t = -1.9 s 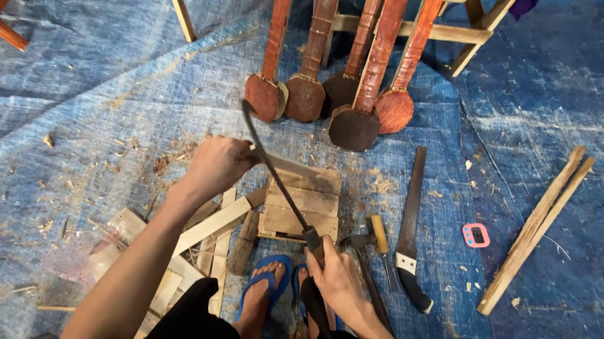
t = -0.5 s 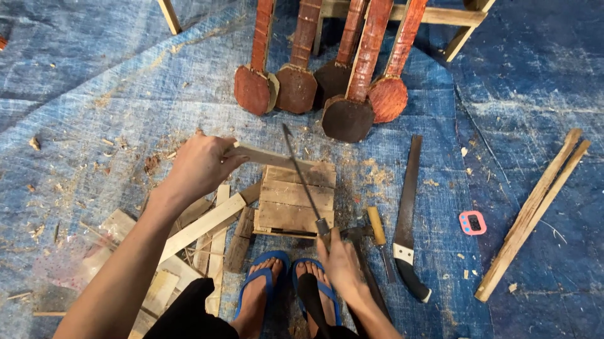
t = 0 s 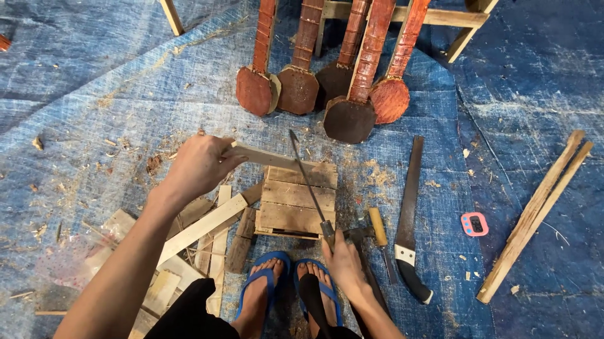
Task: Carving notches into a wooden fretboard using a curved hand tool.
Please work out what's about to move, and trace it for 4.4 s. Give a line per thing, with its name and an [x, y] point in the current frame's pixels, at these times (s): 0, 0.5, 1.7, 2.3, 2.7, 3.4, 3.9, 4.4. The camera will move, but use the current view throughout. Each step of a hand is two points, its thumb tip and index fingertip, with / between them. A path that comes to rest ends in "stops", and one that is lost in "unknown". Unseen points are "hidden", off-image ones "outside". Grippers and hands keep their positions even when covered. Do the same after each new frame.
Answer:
curved billhook knife with long handle: [326, 225] [329, 226] [326, 225] [332, 224] [331, 226] [345, 236] [364, 260] [361, 260]
narrow pale notched fretboard: [271, 159] [269, 160] [272, 158] [273, 159] [269, 159] [269, 159] [286, 165] [299, 173]
left hand: [240, 160]/[234, 157] [238, 161]/[235, 153] [243, 159]/[235, 158] [242, 159]/[234, 160] [237, 160]/[232, 156] [232, 158]/[231, 155] [243, 159]/[246, 155] [272, 158]/[271, 162]
right hand: [325, 243]/[329, 244] [328, 241]/[331, 242] [327, 245]/[329, 239] [329, 241]/[336, 243] [330, 240]/[333, 244] [346, 253]/[348, 253] [360, 280]/[371, 287] [326, 169]/[319, 157]

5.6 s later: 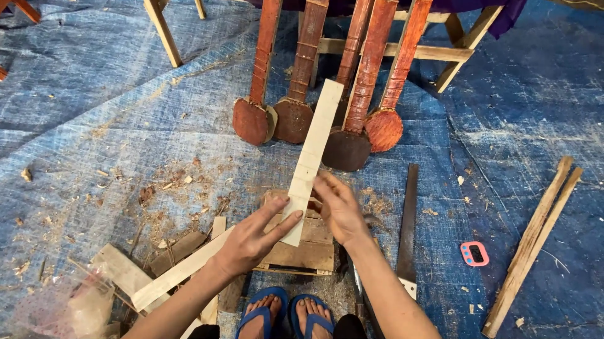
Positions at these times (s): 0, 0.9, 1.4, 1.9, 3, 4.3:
narrow pale notched fretboard: [311, 158] [276, 135] [283, 132] [308, 150] [315, 162] [303, 148]
left hand: [279, 224]/[300, 216] [272, 186]/[278, 172] [275, 190]/[278, 175] [279, 201]/[286, 189] [269, 203]/[278, 193] [271, 190]/[279, 179]
right hand: [316, 178]/[312, 171] [292, 187]/[292, 181] [301, 181]/[298, 186] [328, 159]/[324, 148] [345, 156]/[341, 149] [292, 201]/[290, 199]

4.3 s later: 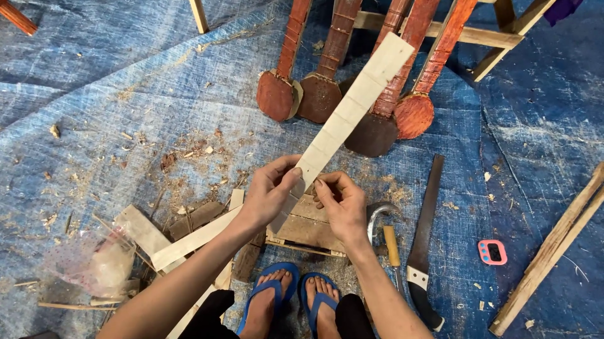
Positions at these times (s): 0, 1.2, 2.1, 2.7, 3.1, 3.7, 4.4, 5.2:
curved billhook knife with long handle: [374, 218] [374, 218] [374, 218] [374, 218] [374, 218] [372, 275] [360, 230] [384, 260]
narrow pale notched fretboard: [338, 130] [359, 120] [355, 160] [317, 164] [311, 187] [316, 176] [308, 171] [320, 165]
left hand: [300, 170]/[309, 161] [309, 171]/[317, 157] [283, 184]/[291, 158] [244, 158]/[252, 141] [248, 184]/[250, 173] [248, 181]/[250, 173] [241, 180]/[242, 175] [261, 182]/[262, 180]
right hand: [319, 184]/[317, 182] [328, 181]/[325, 179] [378, 152]/[366, 143] [383, 168]/[382, 162] [373, 214]/[374, 210] [359, 308]/[372, 302] [355, 250]/[359, 250] [381, 284]/[391, 278]

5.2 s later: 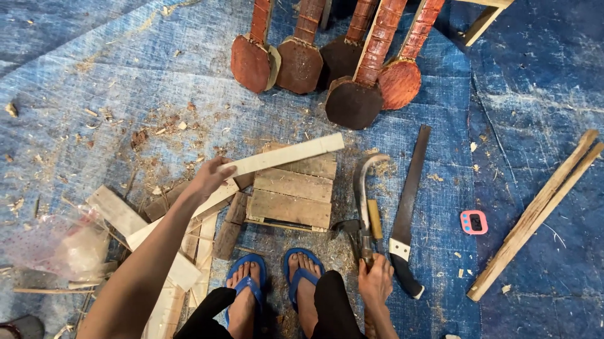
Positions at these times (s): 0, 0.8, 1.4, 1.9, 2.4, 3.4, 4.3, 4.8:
curved billhook knife with long handle: [366, 240] [355, 249] stops
narrow pale notched fretboard: [283, 155] [123, 184] [116, 231] [139, 224] stops
wide pale fretboard with raised frets: [135, 229] [135, 229] [135, 229] [135, 229] [131, 253] [235, 217] [229, 171] [256, 176]
left hand: [233, 169]/[235, 166] [94, 241]/[98, 236] [110, 275]/[72, 276] [182, 287]/[153, 268] [178, 292]/[180, 268] [104, 200]/[113, 200] [206, 157]/[214, 138] [251, 171]/[247, 151]
right hand: [363, 263]/[373, 258] [389, 279]/[406, 275] [390, 285]/[405, 278] [384, 284]/[401, 273] [381, 285]/[392, 275] [379, 217]/[379, 206] [371, 189]/[361, 181] [358, 279]/[368, 261]

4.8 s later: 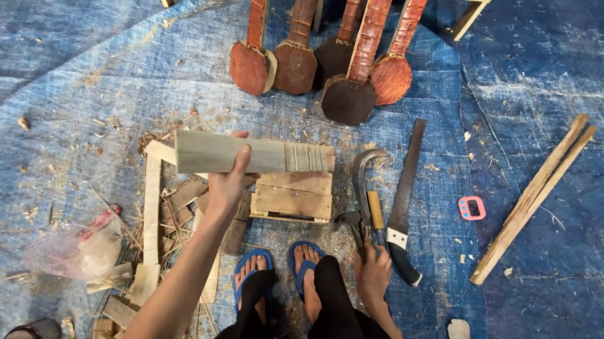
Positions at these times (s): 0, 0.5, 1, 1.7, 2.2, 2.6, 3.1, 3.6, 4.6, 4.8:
wide pale fretboard with raised frets: [255, 155] [275, 165] [268, 167] [285, 161] [347, 156] [303, 178] [296, 185] [294, 172] stops
clear plastic bag with pink print: [78, 247] [78, 247] [78, 247] [78, 247] [78, 247] [78, 247] [78, 247] [54, 261] [99, 236] [99, 236]
left hand: [250, 150]/[247, 134] [244, 155]/[249, 143] [245, 169]/[243, 143] [241, 166]/[248, 146] [255, 247]/[255, 234] [213, 302]/[212, 293] [102, 266]/[66, 253] [13, 268]/[5, 260] [162, 320]/[153, 304] outside/[165, 324]
right hand: [359, 263]/[368, 244] [370, 250]/[381, 230] [316, 166]/[317, 176] [321, 167]/[317, 176] [344, 164]/[338, 172] [312, 182]/[310, 187] [306, 199]/[306, 200] [365, 229]/[360, 221] [512, 334]/[504, 326] [483, 326]/[477, 320]

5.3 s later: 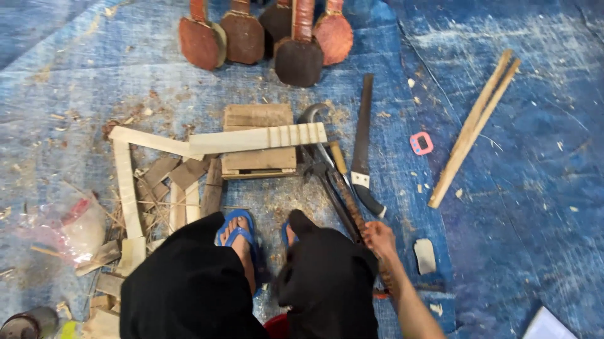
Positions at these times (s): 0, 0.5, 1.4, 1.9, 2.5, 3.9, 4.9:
wide pale fretboard with raised frets: [259, 138] [259, 138] [242, 115] [249, 115] [248, 109] [244, 138] [243, 140]
left hand: [180, 309]/[173, 296] [203, 183]/[204, 170] [257, 126]/[248, 92] [250, 128]/[248, 88] [250, 120]/[246, 83] [245, 150]/[243, 127] [230, 164]/[231, 144]
right hand: [370, 226]/[365, 226] [332, 172]/[331, 169] [331, 100]/[322, 105] [255, 119]/[256, 117] [261, 115]/[257, 119] [260, 159]/[255, 161] [263, 171]/[257, 144]

